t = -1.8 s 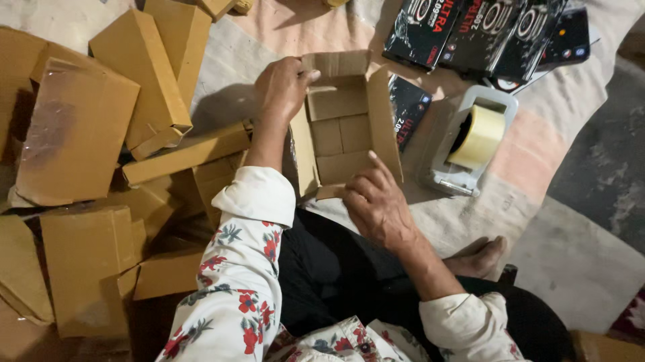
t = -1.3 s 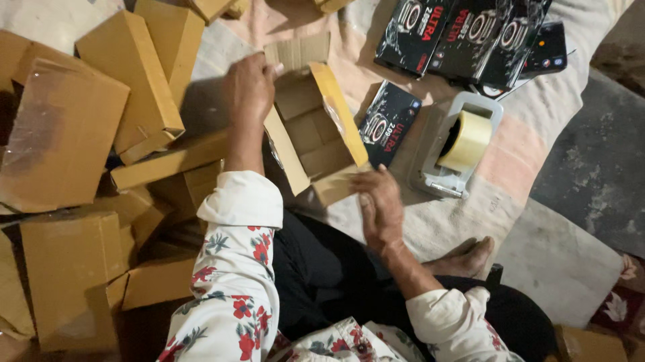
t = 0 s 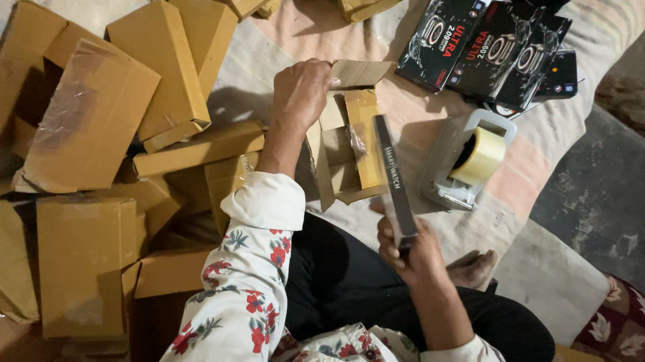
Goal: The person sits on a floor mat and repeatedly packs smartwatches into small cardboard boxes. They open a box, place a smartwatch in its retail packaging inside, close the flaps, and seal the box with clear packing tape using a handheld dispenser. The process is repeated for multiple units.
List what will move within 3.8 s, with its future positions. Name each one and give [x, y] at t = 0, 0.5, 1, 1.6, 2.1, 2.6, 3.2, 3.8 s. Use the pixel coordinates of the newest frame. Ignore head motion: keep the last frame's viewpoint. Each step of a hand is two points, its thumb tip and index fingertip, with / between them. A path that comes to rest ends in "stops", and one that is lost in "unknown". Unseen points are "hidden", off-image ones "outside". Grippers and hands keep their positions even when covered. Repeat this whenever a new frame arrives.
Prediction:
brown cardboard box with top flaps: [348, 139] [365, 134] [386, 152] [380, 134] [390, 121] [391, 129] [391, 126] [401, 136]
black Ultra smartwatch retail box: [393, 181] [366, 189] [392, 193] [384, 144] [380, 118] [383, 133] [387, 129] hidden
left hand: [331, 77]/[325, 80] [347, 85]/[336, 88] [366, 96]/[361, 99] [365, 85]/[367, 91] [346, 83]/[348, 81] [354, 114]/[360, 87] [370, 145]/[368, 95] [401, 104]/[381, 77]
right hand: [401, 210]/[377, 208] [387, 209]/[369, 219] [417, 200]/[403, 211] [407, 152]/[401, 164] [395, 133]/[413, 108] [389, 157]/[406, 128] [420, 151]/[418, 105] [423, 138]/[426, 128]

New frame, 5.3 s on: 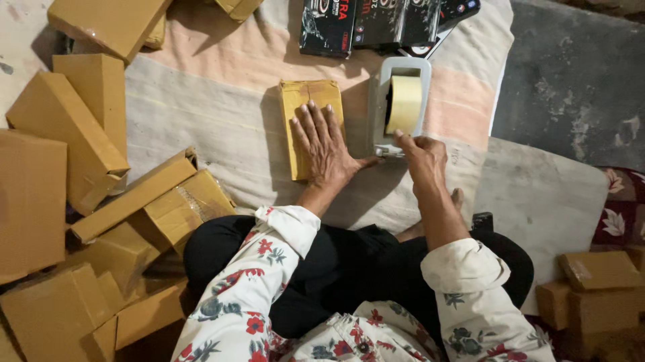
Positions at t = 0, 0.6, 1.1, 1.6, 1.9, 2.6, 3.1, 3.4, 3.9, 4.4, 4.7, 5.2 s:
brown cardboard box with top flaps: [312, 126] [309, 126] [306, 127] [305, 127] [324, 127] [323, 123] [327, 128] [326, 128] [303, 122] [300, 112] [296, 108] [299, 124]
strip of clear packing tape: hidden [397, 159] [392, 166] [379, 179] [327, 126] [322, 115] [324, 129] [325, 131] [309, 123] hidden hidden hidden
left hand: [381, 159]/[322, 105] [379, 155]/[322, 103] [378, 158]/[320, 106] [367, 155]/[317, 103] [316, 138]/[320, 96] [320, 113]/[322, 103] [329, 112]/[323, 74] [331, 115]/[320, 76] [292, 120]/[263, 95] [293, 98]/[254, 90] [287, 92]/[260, 86] [306, 163]/[291, 92]
right hand: [402, 132]/[404, 144] [403, 159]/[399, 170] [393, 178]/[387, 189] [372, 187]/[369, 200] [336, 131]/[333, 143] [323, 114]/[323, 125] [327, 133]/[326, 140] [334, 185]/[333, 200] [299, 123]/[356, 105] [306, 106]/[350, 81] [299, 97]/[321, 68] [300, 115]/[309, 83]

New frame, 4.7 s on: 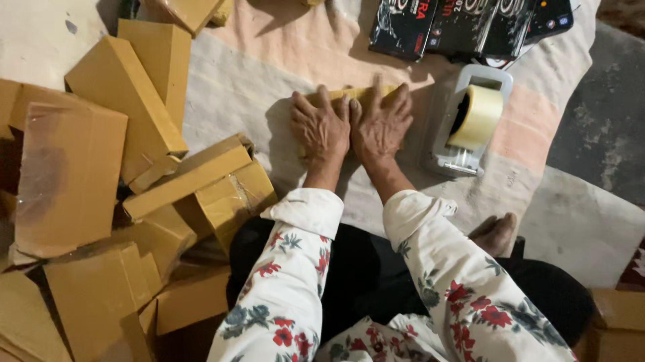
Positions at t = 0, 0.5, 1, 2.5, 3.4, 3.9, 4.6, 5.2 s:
brown cardboard box with top flaps: [353, 113] [351, 129] [351, 124] [337, 104] [348, 123] [344, 127] [420, 148] [396, 229]
left hand: [345, 95]/[319, 85] [350, 169]/[348, 94] [355, 164]/[348, 98] [306, 85]/[274, 75] [334, 89]/[309, 87] [316, 94]/[293, 101] [341, 190]/[330, 180] [368, 237]/[334, 196]
right hand: [357, 101]/[388, 75] [355, 120]/[369, 88] [346, 168]/[355, 113] [352, 99]/[388, 70] [365, 84]/[382, 90] [385, 116]/[396, 121] [399, 188]/[397, 175] [441, 231]/[431, 215]

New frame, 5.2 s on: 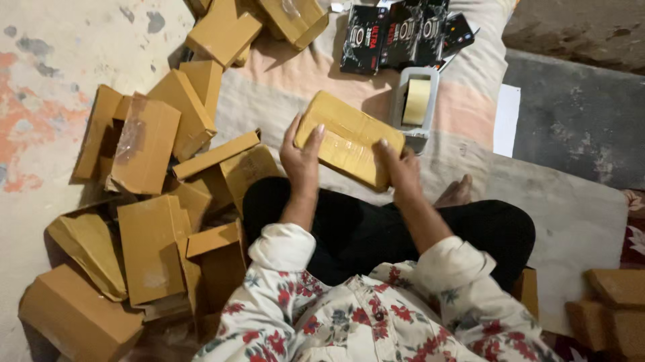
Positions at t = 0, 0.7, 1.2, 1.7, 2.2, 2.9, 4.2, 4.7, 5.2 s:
brown cardboard box with top flaps: [349, 140] [371, 169] [368, 193] [363, 190] [361, 188] [463, 131] hidden hidden hidden
brown cardboard box with end flap: [225, 32] [225, 32] [225, 32] [225, 32] [225, 32] [225, 32] [225, 32] [234, 17] [329, 78]
left hand: [321, 127]/[305, 114] [359, 150]/[338, 136] [356, 189]/[330, 170] [351, 183]/[325, 166] [351, 181]/[325, 164] [334, 174]/[338, 171] [258, 45]/[250, 52] [216, 41]/[221, 47] [340, 122]/[328, 92]
right hand: [381, 142]/[383, 145] [408, 157]/[409, 161] [400, 179]/[404, 182] [389, 176]/[388, 182] [391, 175]/[387, 181] [494, 165]/[491, 156] [330, 175]/[330, 158] [329, 175]/[331, 155] [369, 136]/[369, 127]

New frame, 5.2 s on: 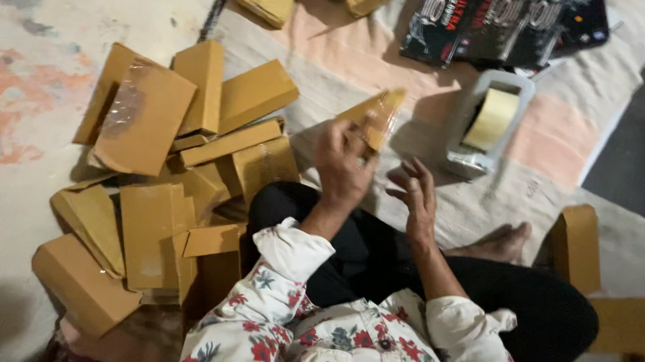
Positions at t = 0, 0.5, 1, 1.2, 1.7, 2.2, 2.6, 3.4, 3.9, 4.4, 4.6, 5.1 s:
brown cardboard box with end flap: [368, 123] [383, 187] [390, 183] [334, 127] [324, 128] stops
black Ultra smartwatch retail box: [438, 28] [438, 28] [438, 28] [438, 28] [432, 40] [402, 113] [394, 167] [346, 136] [405, 109] stops
white tray with smartwatch, strap and charger: hidden hidden hidden hidden hidden hidden hidden [417, 158] [448, 144] [417, 146] [406, 143] [415, 160]
left hand: [377, 159]/[366, 123] [414, 194]/[425, 146] [412, 168]/[398, 154] [329, 82]/[320, 96] [320, 75]/[315, 93] [380, 106]/[349, 83] [412, 170]/[387, 131] [347, 117]/[352, 130] [378, 150]/[393, 147] [368, 134]/[380, 135] [350, 115]/[360, 128] [357, 126]/[361, 143]
right hand: [413, 181]/[416, 161] [425, 189]/[441, 175] [446, 156]/[436, 150] [432, 105]/[418, 108] [434, 73]/[422, 81] [413, 160]/[424, 161] [434, 168]/[407, 152] [437, 172]/[424, 159] [451, 166]/[447, 155] [473, 166]/[463, 158] [469, 167]/[465, 162] [461, 165]/[461, 160]

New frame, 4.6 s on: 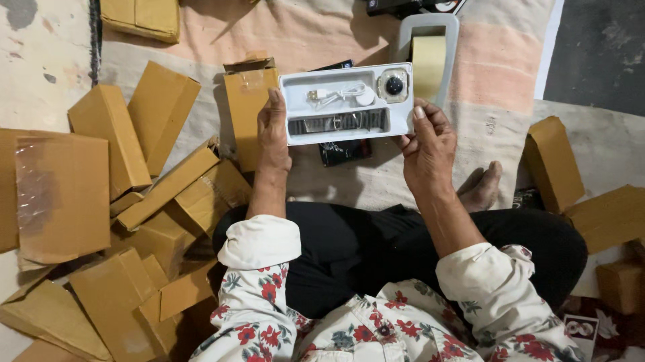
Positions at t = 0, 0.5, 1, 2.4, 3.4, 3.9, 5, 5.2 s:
black Ultra smartwatch retail box: [341, 136] [341, 136] [341, 136] [341, 136] [341, 136] [341, 136] [333, 112] [330, 106]
white tray with smartwatch, strap and charger: [347, 104] [361, 121] [363, 122] [353, 101] [356, 101] [380, 141] [431, 62] [434, 64]
left hand: [272, 92]/[292, 100] [286, 101]/[299, 118] [317, 105]/[324, 96] [301, 98]/[305, 98] [292, 98]/[304, 89] [351, 143]/[368, 132] [342, 129]/[299, 103] [369, 129]/[316, 88]
right hand: [422, 111]/[417, 104] [412, 113]/[411, 106] [410, 109]/[435, 84] [332, 170]/[353, 126] [415, 117]/[412, 101] [406, 107]/[429, 70] [447, 99]/[443, 90] [444, 103]/[442, 93]

